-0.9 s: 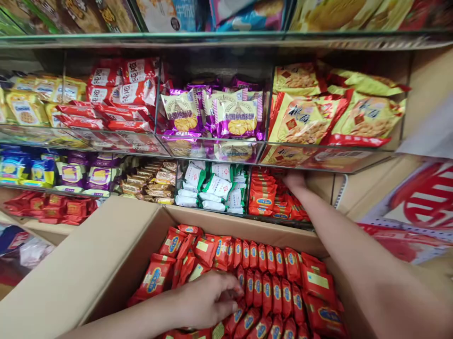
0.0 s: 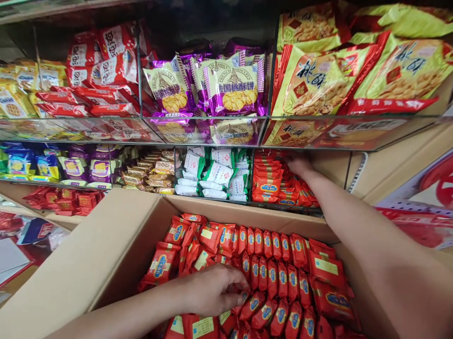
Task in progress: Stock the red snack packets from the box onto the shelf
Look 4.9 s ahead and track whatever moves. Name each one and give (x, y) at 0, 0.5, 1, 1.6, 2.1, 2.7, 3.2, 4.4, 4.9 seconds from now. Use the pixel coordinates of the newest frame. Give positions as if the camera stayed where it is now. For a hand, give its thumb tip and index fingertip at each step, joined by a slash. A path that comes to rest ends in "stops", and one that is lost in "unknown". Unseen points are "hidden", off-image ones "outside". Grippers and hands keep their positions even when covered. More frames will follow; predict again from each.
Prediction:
red snack packet: hidden hidden hidden hidden (219, 255) (242, 260) (246, 250) hidden hidden
left hand: (242, 303)/(249, 295) (239, 301)/(249, 293) (196, 233)/(198, 225) (201, 230)/(208, 226) (216, 229)/(218, 230) (239, 245)/(248, 255) (246, 265)/(236, 239) (245, 271)/(243, 270) (223, 272)/(234, 256)
right hand: (283, 158)/(281, 156) (286, 157)/(284, 155) (288, 157)/(288, 151) (273, 244)/(263, 244) (268, 251)/(263, 248) (256, 270)/(245, 255) (251, 270)/(247, 252) unknown

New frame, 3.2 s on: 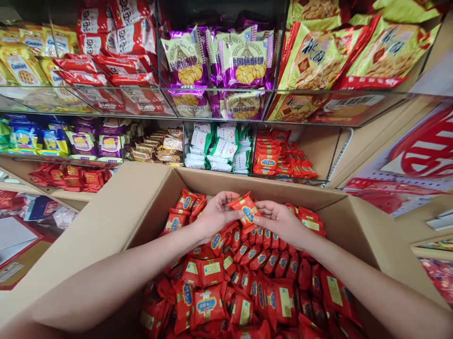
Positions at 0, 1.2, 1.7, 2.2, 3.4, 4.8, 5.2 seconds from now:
left hand: (247, 216)/(238, 201) (245, 225)/(243, 226) (225, 232)/(234, 221) (221, 227)/(225, 221) (243, 215)/(238, 195) (242, 229)/(244, 229) (237, 245)/(243, 244)

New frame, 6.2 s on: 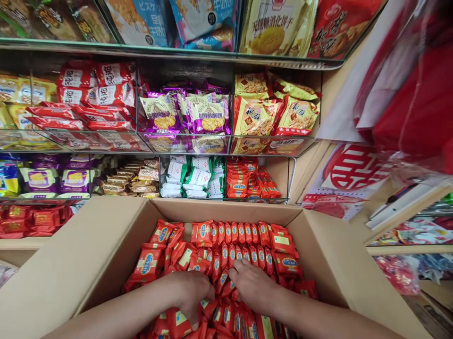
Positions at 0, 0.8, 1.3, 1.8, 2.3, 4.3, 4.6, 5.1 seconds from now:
red snack packet: hidden (217, 250) (217, 238) (237, 239) (230, 235) hidden hidden hidden
red snack packet: hidden hidden hidden hidden hidden (203, 304) (202, 262) (218, 252)
left hand: (195, 328)/(212, 308) (217, 233)/(217, 234) (213, 227)/(212, 230) (222, 237)/(224, 239) (228, 245)/(231, 230) (225, 271)/(233, 267) (212, 230)/(215, 234) (217, 230)/(216, 236)

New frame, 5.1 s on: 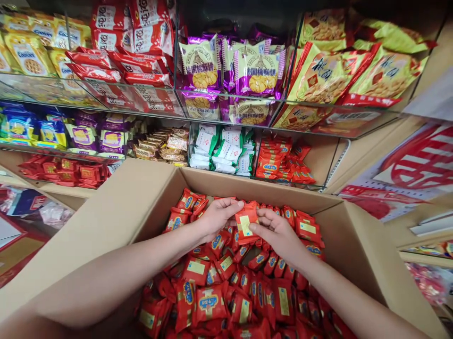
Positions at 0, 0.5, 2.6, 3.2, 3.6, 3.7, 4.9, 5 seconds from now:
red snack packet: (246, 223) (245, 208) hidden hidden hidden hidden hidden hidden
left hand: (247, 203)/(244, 209) (248, 212)/(240, 190) (237, 258)/(243, 257) (238, 255)/(246, 248) (241, 245)/(248, 238) (243, 244)/(250, 234) (256, 219)/(246, 208) (257, 221)/(246, 209)
right hand: (250, 225)/(250, 216) (266, 211)/(260, 202) (294, 144)/(297, 140) (260, 257)/(253, 242) (261, 256)/(260, 257) (261, 255)/(260, 254) (257, 239)/(262, 213) (259, 236)/(263, 210)

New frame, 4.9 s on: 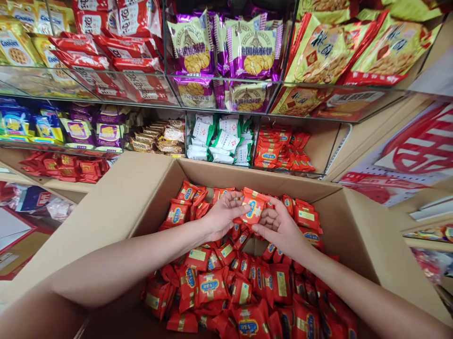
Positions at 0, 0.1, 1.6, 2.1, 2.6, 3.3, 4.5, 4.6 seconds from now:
red snack packet: (253, 207) (251, 210) (293, 138) hidden hidden hidden hidden hidden
left hand: (253, 207)/(244, 197) (254, 209)/(244, 198) (246, 226)/(250, 216) (247, 231)/(251, 224) (245, 240)/(252, 236) (235, 248)/(239, 244) (200, 206)/(209, 204) (202, 202)/(211, 199)
right hand: (254, 227)/(260, 202) (256, 223)/(261, 199) (292, 137)/(295, 130) (289, 138)/(287, 133) (294, 136)/(293, 134) (289, 142)/(286, 141) (259, 225)/(258, 221) (259, 224)/(257, 219)

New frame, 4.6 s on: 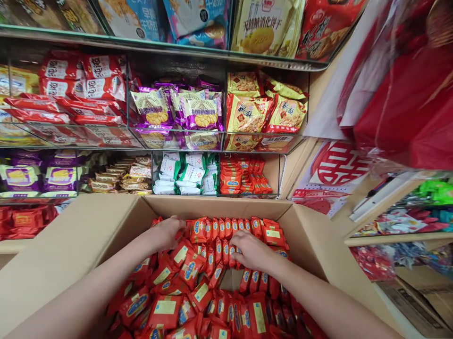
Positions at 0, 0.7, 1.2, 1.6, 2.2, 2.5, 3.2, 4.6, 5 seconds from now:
red snack packet: hidden (222, 241) (247, 220) (239, 228) (248, 223) (248, 223) (242, 230) (249, 194) (248, 164)
red snack packet: hidden (216, 234) (219, 233) (220, 233) (220, 233) (222, 236) (220, 241) (212, 238) (214, 249)
left hand: (173, 243)/(183, 236) (221, 248)/(221, 229) (218, 243)/(217, 230) (217, 243)/(221, 235) (219, 241)/(214, 219) (219, 247)/(216, 220) (216, 245)/(216, 221) (213, 232)/(213, 224) (216, 243)/(214, 235)
right hand: (233, 256)/(231, 250) (223, 246)/(226, 239) (251, 215)/(253, 216) (242, 224)/(242, 222) (251, 218)/(254, 217) (251, 219)/(255, 218) (244, 225)/(248, 218) (254, 199)/(258, 187) (251, 167)/(254, 161)

